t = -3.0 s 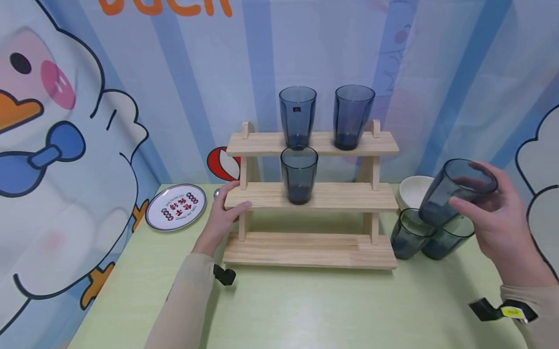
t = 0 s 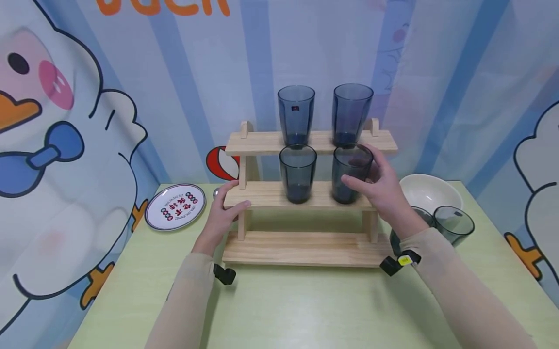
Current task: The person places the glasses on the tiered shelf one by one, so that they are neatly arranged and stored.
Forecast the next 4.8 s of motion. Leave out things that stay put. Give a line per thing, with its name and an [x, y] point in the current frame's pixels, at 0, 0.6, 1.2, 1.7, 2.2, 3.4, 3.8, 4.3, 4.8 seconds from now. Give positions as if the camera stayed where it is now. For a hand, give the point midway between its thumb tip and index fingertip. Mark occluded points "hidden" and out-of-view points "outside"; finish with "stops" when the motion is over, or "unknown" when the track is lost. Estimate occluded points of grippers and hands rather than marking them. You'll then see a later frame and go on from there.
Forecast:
smoky blue drinking glass: [450, 229] [450, 229] [450, 229] [450, 229] [450, 229] [447, 231] [451, 233] [464, 237] [471, 241]
right hand: [345, 160] [369, 165] [408, 177] [436, 195] [435, 209] [432, 216] [436, 217] [447, 219] [452, 224]

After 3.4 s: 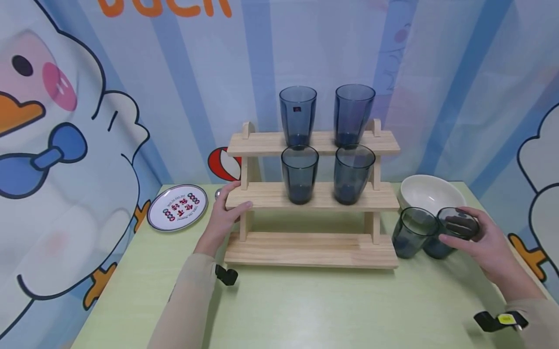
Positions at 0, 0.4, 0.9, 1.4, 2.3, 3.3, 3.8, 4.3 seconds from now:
smoky blue drinking glass: [451, 233] [455, 235] [464, 239] [471, 243] [419, 240] [335, 235] [312, 232] [306, 234]
right hand: [434, 217] [439, 218] [450, 220] [455, 225] [404, 226] [325, 224] [304, 221] [298, 222]

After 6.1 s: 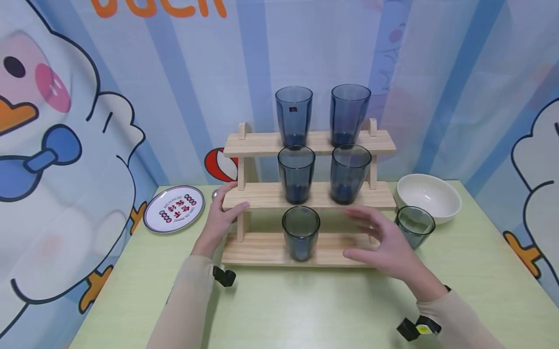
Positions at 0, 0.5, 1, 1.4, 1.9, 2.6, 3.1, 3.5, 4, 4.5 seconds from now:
smoky blue drinking glass: [413, 228] [413, 228] [413, 228] [413, 228] [413, 228] [411, 231] [412, 231] [420, 231] [426, 227] [405, 229]
right hand: [341, 224] [372, 217] [395, 213] [402, 208] [402, 213] [398, 217] [400, 216] [409, 216] [412, 214] [394, 215]

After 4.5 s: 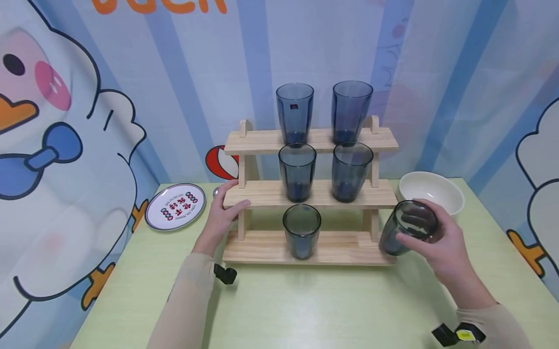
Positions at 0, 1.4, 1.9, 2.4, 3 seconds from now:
smoky blue drinking glass: [407, 228] [360, 230] [359, 229] [354, 230] hidden
right hand: [396, 214] [348, 216] [347, 215] [343, 216] unknown

